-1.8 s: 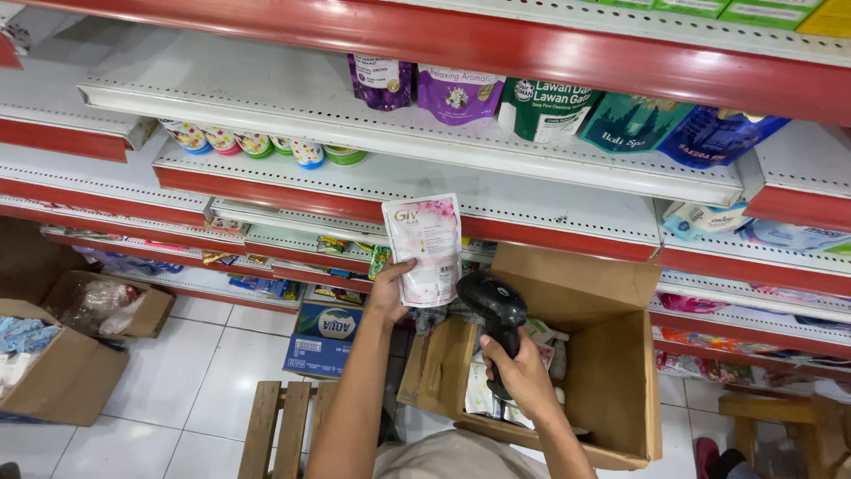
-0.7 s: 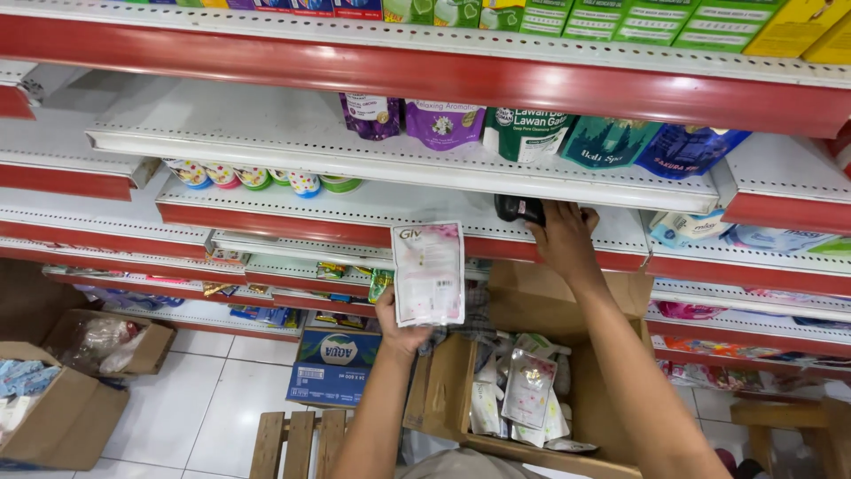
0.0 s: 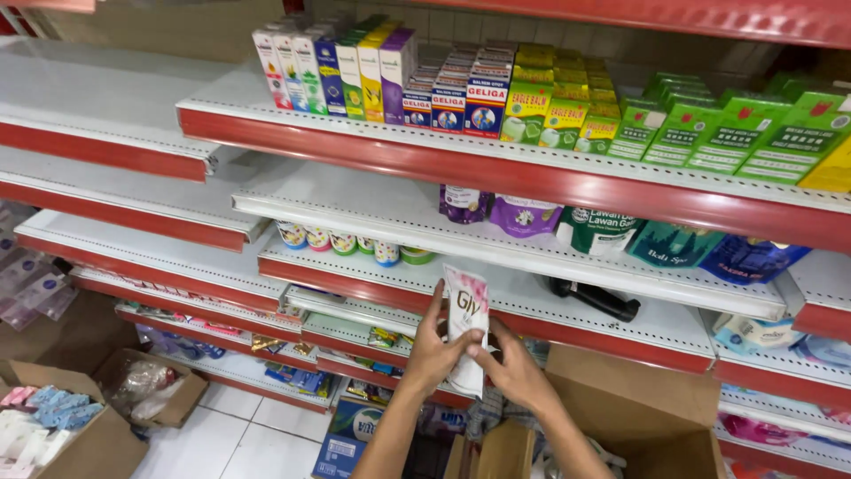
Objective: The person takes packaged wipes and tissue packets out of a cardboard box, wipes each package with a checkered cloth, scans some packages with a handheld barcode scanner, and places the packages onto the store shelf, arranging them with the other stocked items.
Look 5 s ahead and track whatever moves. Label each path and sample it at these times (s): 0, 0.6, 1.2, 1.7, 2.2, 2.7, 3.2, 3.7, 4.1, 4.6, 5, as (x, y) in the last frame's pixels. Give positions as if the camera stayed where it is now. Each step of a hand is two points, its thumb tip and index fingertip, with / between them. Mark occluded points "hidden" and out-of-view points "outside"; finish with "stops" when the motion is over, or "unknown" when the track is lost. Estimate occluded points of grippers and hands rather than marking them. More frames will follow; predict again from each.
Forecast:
white and pink Giv pouch: (467, 326) (391, 203) (366, 175) (350, 176) (344, 180) hidden hidden hidden hidden hidden hidden
white and pink Giv pouch: hidden hidden hidden hidden hidden hidden (551, 472) outside (579, 429) (467, 377) (475, 367)
gray checkered cloth: (517, 367) (517, 367) (517, 367) (517, 367) (517, 367) (517, 367) (517, 367) (517, 367) (517, 367) (535, 380) (559, 373)
left hand: (483, 333)/(443, 282) (407, 197)/(386, 161) (381, 160)/(374, 137) (372, 188)/(356, 157) (366, 190)/(348, 159) (488, 380)/(473, 349) (507, 414)/(498, 378) (504, 414)/(497, 377) (515, 391)/(508, 377) (433, 377)/(455, 371) (442, 364)/(472, 353)
right hand: (468, 346)/(474, 320) (430, 191)/(436, 188) (398, 225)/(404, 197) (384, 222)/(399, 196) (385, 229)/(398, 203) (489, 414)/(483, 407) (566, 468)/(570, 444) (565, 478)/(563, 471) (594, 412)/(591, 412) (515, 415)/(515, 374) (580, 361)/(576, 344)

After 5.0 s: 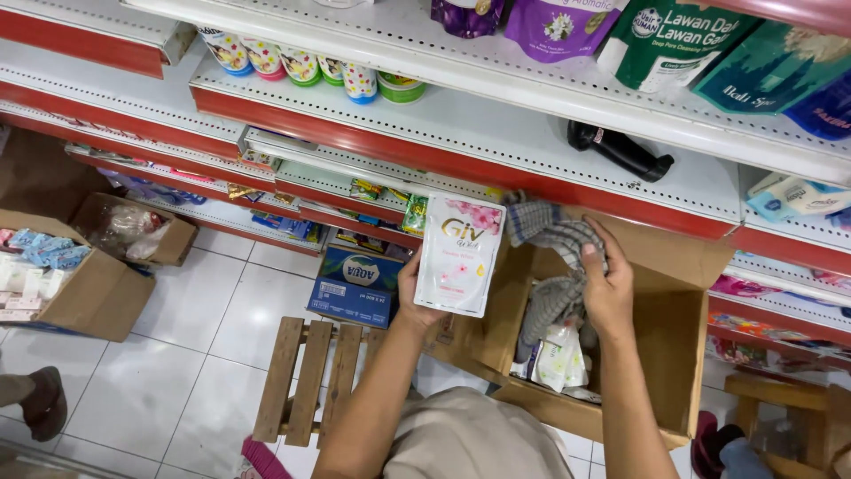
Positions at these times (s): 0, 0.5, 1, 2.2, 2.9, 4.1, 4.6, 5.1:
white and pink Giv pouch: (459, 254) (481, 258) (506, 271) (499, 249) (500, 265) (484, 253) (484, 246) (492, 252)
gray checkered cloth: (556, 259) (479, 222) (509, 170) (533, 208) (523, 225) (493, 247) (480, 242) (523, 201)
left hand: (423, 244)/(458, 231) (446, 248)/(472, 238) (479, 250)/(508, 249) (471, 253)/(504, 238) (507, 251)/(500, 203) (434, 243)/(476, 233) (427, 228)/(474, 217) (444, 235)/(496, 232)
right hand: (582, 243)/(579, 223) (480, 301)/(475, 262) (524, 226)/(518, 207) (535, 255)/(553, 226) (511, 255)/(509, 243) (506, 308)/(483, 262) (495, 286)/(476, 249) (528, 254)/(522, 208)

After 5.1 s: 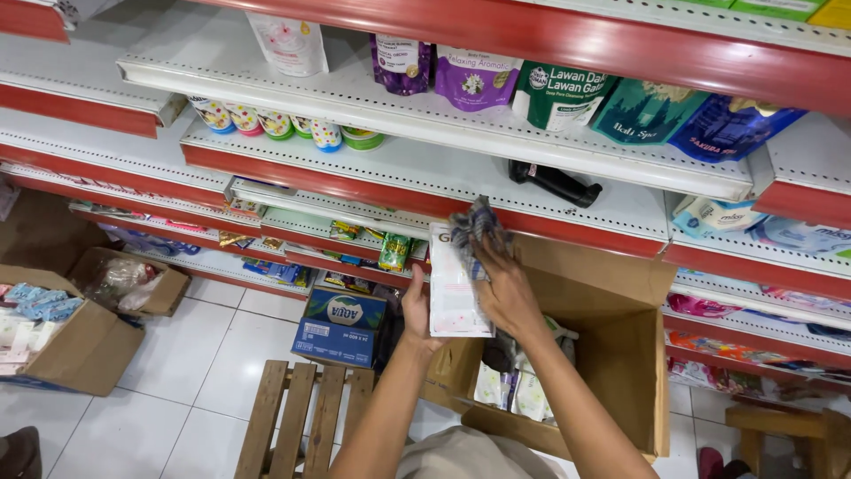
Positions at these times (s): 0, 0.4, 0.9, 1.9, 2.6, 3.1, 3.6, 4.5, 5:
white and pink Giv pouch: (459, 279) (433, 264) (444, 283) (442, 260) (413, 260) (419, 255) (429, 247) (422, 236) (408, 223)
black handheld barcode scanner: (555, 182) (555, 182) (555, 182) (555, 182) (555, 182) (555, 182) (532, 186) (464, 302) (520, 187)
gray checkered cloth: (479, 230) (440, 300) (498, 317) (466, 308) (450, 324) (459, 324) stops
left hand: (414, 266)/(462, 261) (388, 261)/(436, 239) (407, 269)/(434, 252) (424, 257)/(445, 229) (372, 264)/(404, 233) (382, 255)/(422, 229) (393, 248)/(427, 225) (384, 235)/(413, 221) (370, 227)/(415, 199)
right hand: (488, 279)/(480, 237) (474, 345)/(441, 319) (515, 314)/(498, 289) (479, 328)/(464, 296) (476, 338)/(454, 309) (513, 235)/(519, 206) (533, 204)/(546, 185) (459, 330)/(462, 337) (525, 213)/(545, 176)

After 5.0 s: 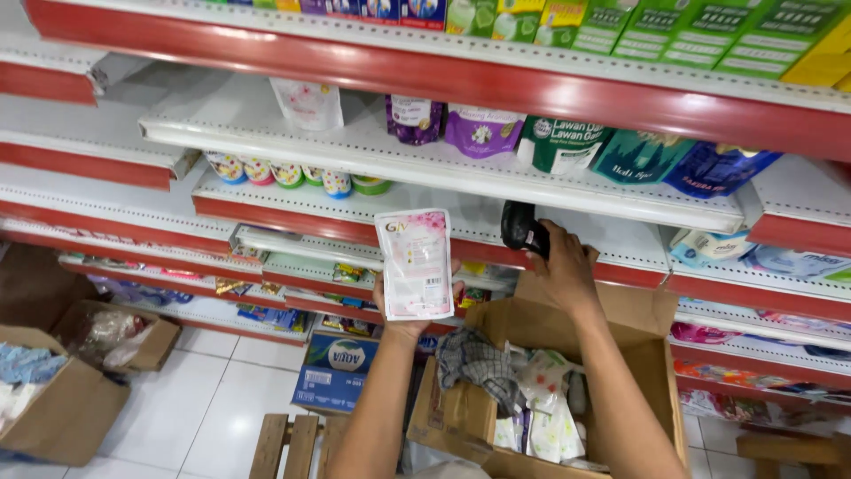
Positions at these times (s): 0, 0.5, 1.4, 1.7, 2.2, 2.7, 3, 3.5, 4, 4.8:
white and pink Giv pouch: (415, 263) (402, 260) (339, 137) (334, 122) (346, 109) (346, 105) (341, 102) (329, 109) hidden hidden
black handheld barcode scanner: (527, 232) (552, 219) (563, 222) stops
gray checkered cloth: (477, 366) (477, 366) (477, 366) (477, 366) (477, 366) (477, 366) (477, 366) (477, 366) (488, 362) (656, 370)
left hand: (379, 268)/(422, 240) (368, 263)/(412, 238) (316, 146)/(284, 100) (308, 118)/(280, 78) (335, 101)/(300, 53) (347, 112)/(322, 65) (343, 113)/(319, 65) (409, 290)/(410, 271) (495, 377)/(483, 340) (539, 395)/(533, 387)
right hand: (528, 254)/(547, 219) (520, 241)/(537, 220) (353, 135)/(349, 124) (344, 105)/(359, 83) (343, 108)/(364, 78) (355, 122)/(369, 81) (349, 123)/(370, 78) (482, 332)/(478, 324) (499, 428)/(498, 396) (659, 389)/(681, 365)

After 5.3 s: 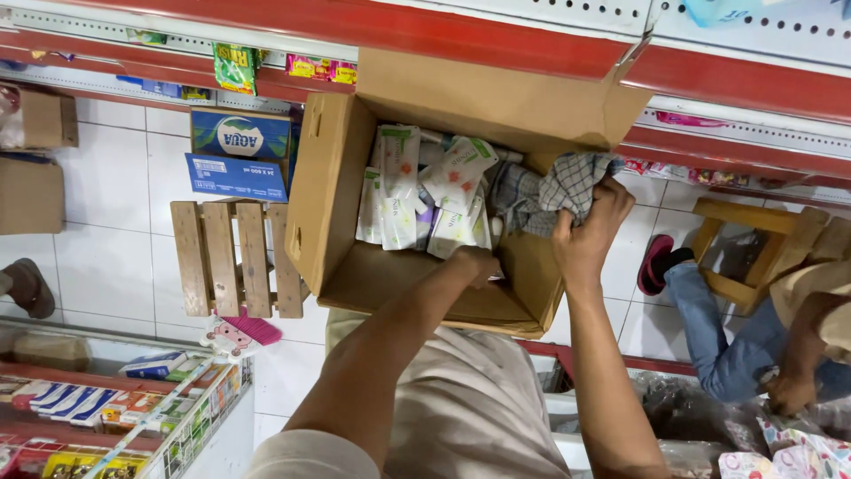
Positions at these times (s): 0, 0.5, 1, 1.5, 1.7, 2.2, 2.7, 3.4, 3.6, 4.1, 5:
small white and pink Giv pouch: (495, 273) (472, 277) (406, 254) (270, 178) (207, 195) (256, 177) (268, 163) (241, 197) (256, 191) (131, 234) (284, 211)
gray checkered cloth: (565, 190) (561, 193) (459, 211) (360, 198) (386, 185) (288, 221) (265, 207) (335, 228) (362, 217) (260, 251) (303, 163)
left hand: (490, 291)/(484, 277) (450, 282)/(452, 279) (407, 214)/(418, 221) (273, 159)/(328, 131) (214, 163)/(281, 130) (223, 157)/(314, 146) (234, 152)/(323, 150) (253, 191)/(310, 138) (252, 187)/(307, 133) (155, 161)/(248, 132) (271, 161)/(336, 148)
right hand: (569, 211)/(589, 188) (575, 209)/(597, 179) (473, 234)/(464, 168) (381, 207)/(381, 155) (415, 195)/(414, 124) (299, 257)/(295, 233) (275, 237)/(246, 195) (341, 247)/(320, 226) (364, 209)/(361, 160) (283, 272)/(240, 245) (325, 174)/(302, 129)

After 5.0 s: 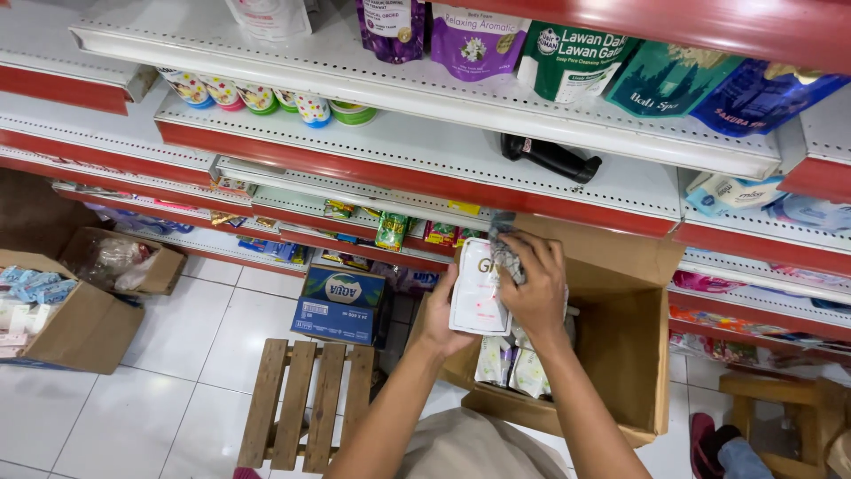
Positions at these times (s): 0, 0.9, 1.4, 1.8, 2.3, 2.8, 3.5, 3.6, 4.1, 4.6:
small white and pink Giv pouch: (481, 286) (402, 257) (400, 251) (390, 243) (404, 241) (396, 244) (407, 260) (400, 258) (408, 230) (408, 221)
black handheld barcode scanner: (551, 157) (551, 157) (551, 157) (551, 157) (551, 157) (551, 157) (518, 142) (524, 145) (488, 258) (456, 292)
gray checkered cloth: (509, 255) (396, 298) (439, 307) (415, 293) (436, 313) (482, 278) (422, 328) stops
left hand: (449, 264)/(491, 261) (366, 247)/(406, 229) (379, 242)/(417, 232) (371, 244)/(397, 217) (383, 241)/(416, 214) (357, 240)/(405, 207) (399, 237)/(410, 240) (385, 247)/(402, 232) (391, 232)/(395, 213) (416, 247)/(398, 207)
right hand: (505, 269)/(504, 239) (421, 307)/(424, 280) (398, 314)/(398, 283) (414, 309)/(423, 275) (411, 326)/(418, 302) (490, 306)/(499, 275) (527, 162)/(542, 120) (529, 165)/(549, 125) (486, 283)/(491, 278) (456, 319)/(459, 314)

